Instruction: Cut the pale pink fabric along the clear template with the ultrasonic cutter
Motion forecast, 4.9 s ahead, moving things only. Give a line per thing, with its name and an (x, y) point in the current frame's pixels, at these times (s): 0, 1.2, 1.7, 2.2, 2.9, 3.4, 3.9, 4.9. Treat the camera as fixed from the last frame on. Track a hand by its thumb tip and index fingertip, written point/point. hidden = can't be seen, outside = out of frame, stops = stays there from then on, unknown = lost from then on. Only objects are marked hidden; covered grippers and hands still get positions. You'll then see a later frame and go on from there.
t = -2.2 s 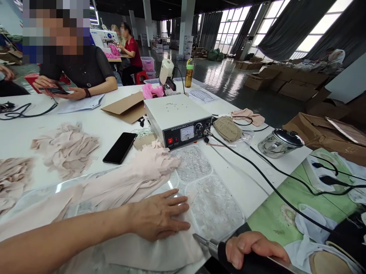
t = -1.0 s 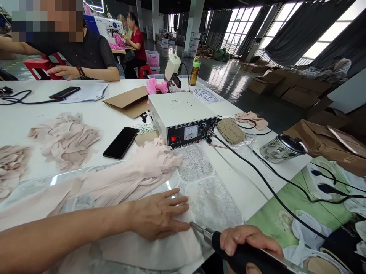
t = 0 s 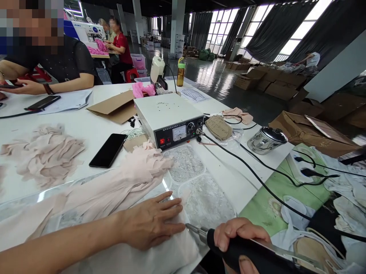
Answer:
black-handled ultrasonic cutter: (252, 255) hidden (263, 271) (269, 257) (261, 221) (264, 228) (261, 223) (272, 260)
left hand: (172, 237)/(185, 228) (170, 237)/(184, 227) (170, 235)/(183, 218) (169, 235)/(184, 218) (170, 237)/(183, 218) (169, 236)/(182, 218) (170, 237)/(185, 219) (171, 235)/(183, 223)

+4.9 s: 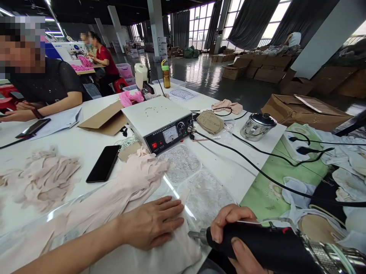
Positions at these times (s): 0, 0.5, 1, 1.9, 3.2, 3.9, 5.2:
black-handled ultrasonic cutter: (263, 245) (258, 243) (255, 226) (256, 222) (249, 218) (252, 224) hidden
left hand: (173, 238)/(184, 224) (173, 239)/(182, 225) (172, 240)/(181, 226) (172, 240)/(181, 226) (172, 240)/(181, 226) (172, 240)/(182, 226) (141, 246)/(141, 253)
right hand: (235, 232)/(232, 225) (236, 234)/(231, 224) (233, 214)/(230, 207) (229, 209)/(227, 203) (220, 204)/(221, 204) (222, 212)/(222, 209) unknown

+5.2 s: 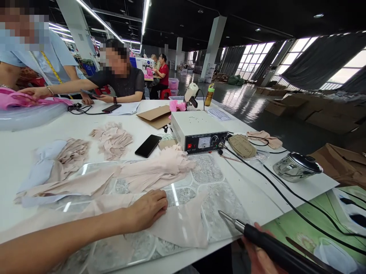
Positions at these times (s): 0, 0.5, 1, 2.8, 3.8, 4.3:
pale pink fabric piece: (174, 225) (166, 227) (136, 240) (56, 208) (54, 195) (35, 198)
left hand: (163, 208)/(162, 214) (166, 203)/(166, 207) (164, 209)/(164, 214) (70, 199)/(86, 197) (73, 172)/(77, 176) (53, 175)/(56, 176)

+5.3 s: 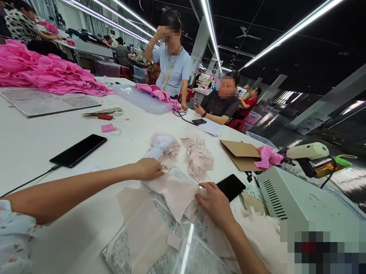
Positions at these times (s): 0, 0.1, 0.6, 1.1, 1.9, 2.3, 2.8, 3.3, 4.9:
pale pink fabric piece: hidden hidden hidden hidden (262, 232) (264, 246) (264, 254) outside outside
left hand: (163, 173)/(154, 178) (162, 171)/(154, 178) (161, 173)/(160, 177) (167, 233)/(164, 243) (255, 235)/(256, 227) (258, 239)/(258, 230) (248, 233)/(251, 238) outside outside
right hand: (199, 193)/(198, 185) (200, 193)/(197, 186) (201, 190)/(200, 192) (258, 240)/(254, 240) outside (268, 257)/(274, 245) outside/(283, 270) outside outside

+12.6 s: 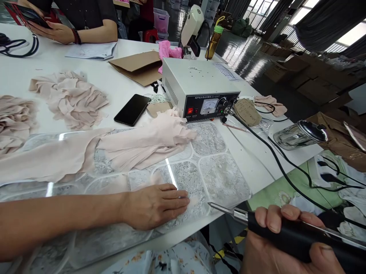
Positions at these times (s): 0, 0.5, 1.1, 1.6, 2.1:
black-handled ultrasonic cutter: (297, 238) (285, 230) (280, 229) (278, 225) (278, 223)
right hand: (315, 236)/(306, 220) (288, 226)/(282, 212) (281, 222)/(274, 213) (275, 218)/(274, 210) (274, 218)/(273, 211)

